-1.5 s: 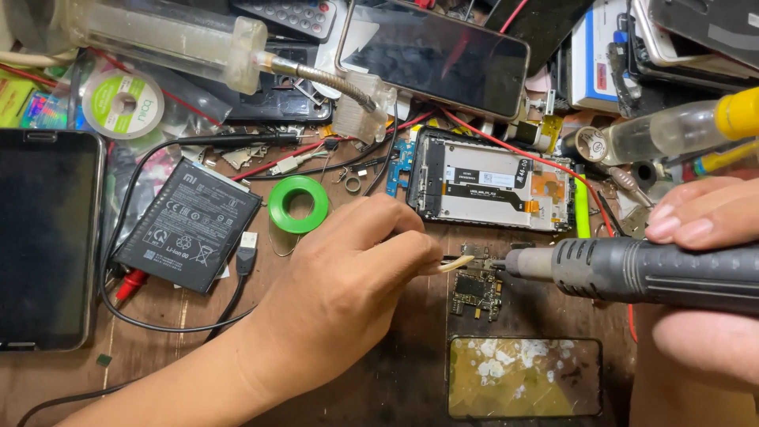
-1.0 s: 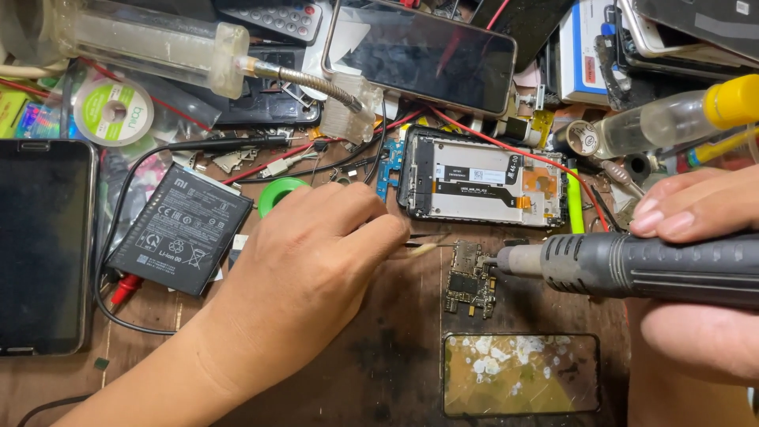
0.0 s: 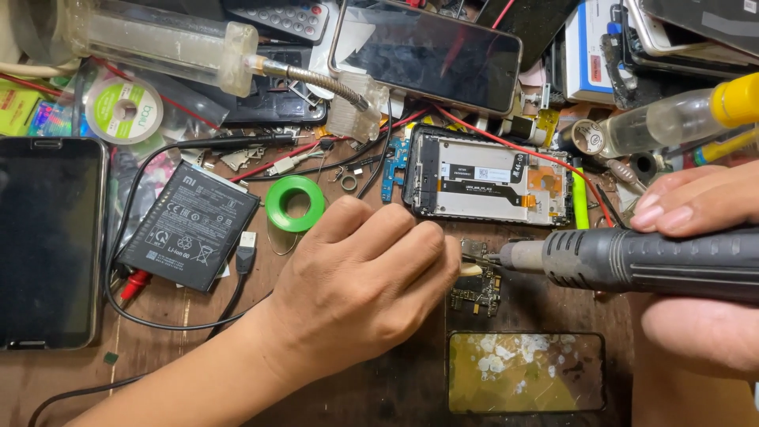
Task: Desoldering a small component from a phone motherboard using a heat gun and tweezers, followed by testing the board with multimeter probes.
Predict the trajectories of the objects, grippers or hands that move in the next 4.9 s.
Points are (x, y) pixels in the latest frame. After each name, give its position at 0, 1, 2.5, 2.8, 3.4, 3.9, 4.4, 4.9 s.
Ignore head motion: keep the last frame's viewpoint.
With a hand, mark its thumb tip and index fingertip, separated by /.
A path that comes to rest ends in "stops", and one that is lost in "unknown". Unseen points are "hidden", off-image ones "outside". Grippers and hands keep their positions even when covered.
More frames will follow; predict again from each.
metal tweezers: (468, 257) (478, 259) (451, 251) (448, 250) (445, 247) (452, 250) (478, 262) (462, 256)
left hand: (460, 245)/(435, 251) (464, 247)/(441, 261) (424, 221)/(408, 254) (420, 220)/(407, 252) (409, 219)/(400, 248) (426, 220)/(409, 253) (465, 249)/(440, 266) (449, 228)/(422, 254)
right hand: (642, 322)/(679, 215) (643, 319)/(681, 217) (642, 310)/(682, 212) (641, 303)/(677, 208) (653, 293)/(677, 203) (670, 287)/(679, 204) (698, 287)/(676, 206) (750, 290)/(677, 207)

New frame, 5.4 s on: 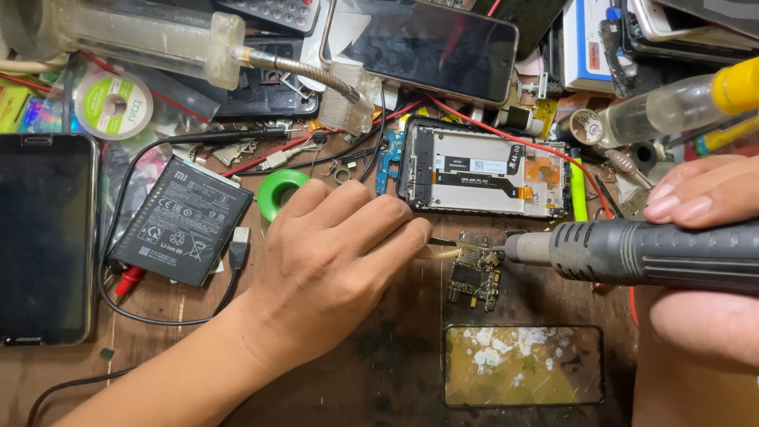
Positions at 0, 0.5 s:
grey hot air gun: (637, 253) (709, 256)
metal tweezers: (441, 242) (458, 257)
left hand: (411, 216)/(404, 236) (424, 234)/(424, 252)
right hand: outside/(673, 205) outside/(721, 208)

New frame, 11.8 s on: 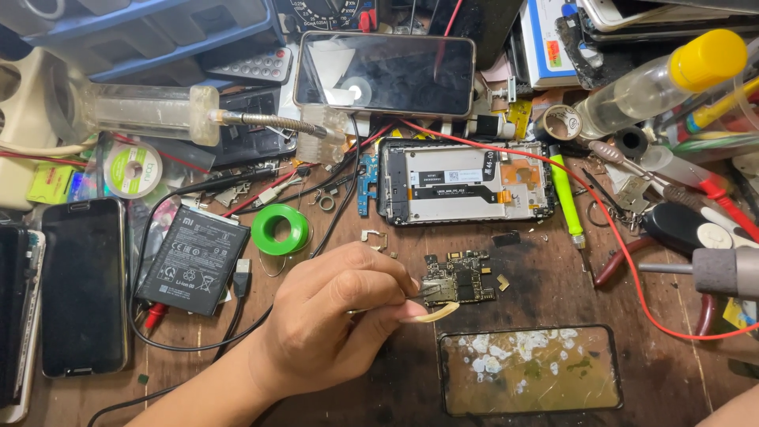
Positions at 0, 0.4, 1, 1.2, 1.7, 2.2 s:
grey hot air gun: hidden hidden (721, 272) (703, 270) (655, 269) (638, 276)
metal tweezers: (377, 305) (373, 301) (359, 304) (362, 319) (322, 292) (311, 259)
left hand: (415, 302)/(395, 298) (409, 298)/(388, 297) (388, 305)/(375, 299) (391, 313)/(377, 306) (325, 301)/(338, 286) (341, 274)/(326, 246)

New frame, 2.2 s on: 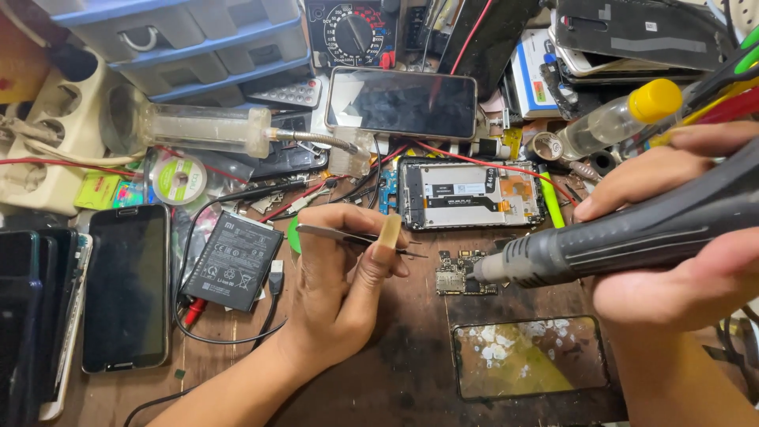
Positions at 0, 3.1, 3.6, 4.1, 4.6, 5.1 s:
metal tweezers: (356, 238) (375, 257) (392, 249) (450, 309) (426, 261) (434, 324)
red multimeter probe: (677, 208) (677, 208) (677, 208) (677, 208) (673, 206) (625, 247)
left hand: (381, 250)/(367, 228) (408, 256)/(410, 239) (396, 257)/(417, 232) (431, 299)/(427, 294) (407, 273)/(401, 265) (417, 301)/(396, 316)

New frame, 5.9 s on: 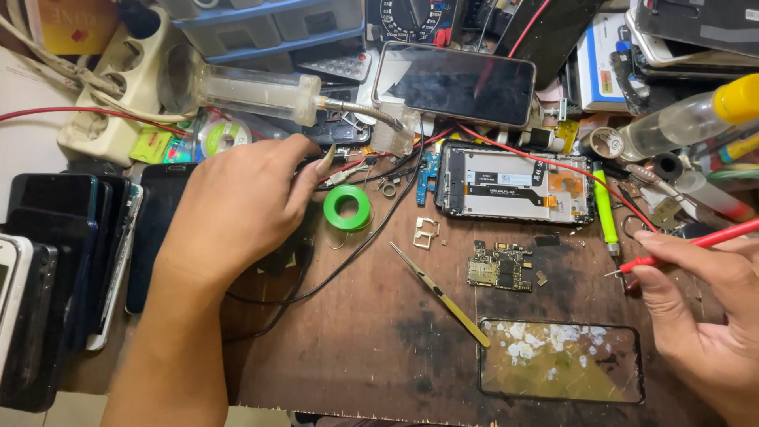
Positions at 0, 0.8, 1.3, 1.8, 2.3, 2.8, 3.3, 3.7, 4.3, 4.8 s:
red multimeter probe: (682, 249) (687, 248) (703, 248) (702, 244) (697, 236) (656, 233) (647, 225) (612, 245) (594, 234) (581, 235)
black multimeter probe: hidden (311, 169) (333, 154) (309, 166) (336, 174) (361, 171) (445, 248) (458, 267) (462, 265) (448, 270)
left hand: (320, 166)/(297, 170) (313, 147)/(295, 162) (319, 185)/(325, 147) (309, 181)/(308, 168) (337, 156)/(319, 144) (383, 174)/(324, 177) (467, 259)/(439, 248) (483, 262)/(449, 271) (485, 264)/(455, 265) (476, 260)/(452, 266)
right hand: (638, 266)/(652, 238) (623, 267)/(635, 241) (623, 265)/(633, 240) (608, 268)/(619, 247) (613, 270)/(627, 260) (562, 252)/(563, 236) (565, 258)/(573, 247) (551, 266)/(539, 256) (542, 259)/(532, 253) (534, 267)/(522, 257)

